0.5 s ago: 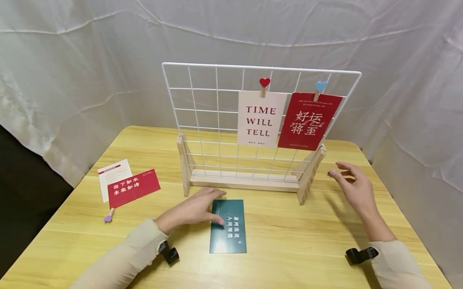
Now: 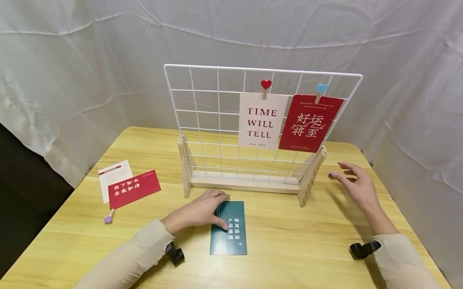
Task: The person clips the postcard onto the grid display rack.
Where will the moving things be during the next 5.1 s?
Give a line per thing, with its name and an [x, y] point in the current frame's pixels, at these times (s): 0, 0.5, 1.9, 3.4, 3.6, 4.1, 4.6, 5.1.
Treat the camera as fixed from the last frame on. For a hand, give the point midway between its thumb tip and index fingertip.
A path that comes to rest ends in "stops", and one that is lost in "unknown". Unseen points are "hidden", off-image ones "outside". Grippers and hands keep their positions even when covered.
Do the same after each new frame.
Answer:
dark green postcard: [229, 228] [229, 228] [224, 229] [232, 221] [233, 217] [235, 208] [235, 195] [229, 176]
yellow heart clothespin: hidden hidden [340, 177] [348, 182] [348, 181] [347, 177] [347, 171] [344, 163]
left hand: [231, 211] [232, 214] [231, 217] [229, 194] [227, 192] [224, 189] [219, 179] [208, 166]
right hand: [337, 168] [337, 166] [342, 177] [346, 180] [346, 179] [348, 173] [348, 166] [347, 159]

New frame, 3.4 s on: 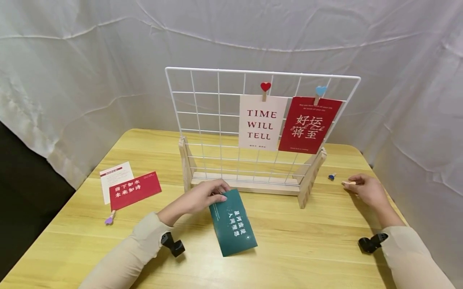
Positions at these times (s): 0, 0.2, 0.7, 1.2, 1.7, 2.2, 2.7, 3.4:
dark green postcard: [232, 222] [233, 218] [235, 209] [235, 196] [229, 177] [223, 161] [219, 150] [210, 135]
yellow heart clothespin: [348, 184] [348, 183] [347, 179] [347, 172] [343, 164] [341, 158] [328, 154] [295, 139]
left hand: [230, 195] [228, 193] [225, 190] [219, 180] [209, 167] [198, 152] [193, 143] [184, 130]
right hand: [347, 182] [346, 181] [348, 175] [348, 168] [347, 160] [346, 155] [335, 149] [301, 136]

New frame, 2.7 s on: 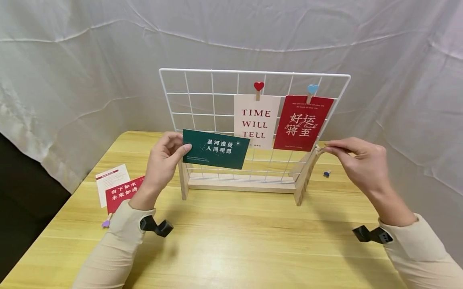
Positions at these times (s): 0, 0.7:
dark green postcard: [215, 149] [206, 135]
yellow heart clothespin: [321, 151] [289, 137]
left hand: [188, 143] [179, 131]
right hand: [328, 147] [295, 134]

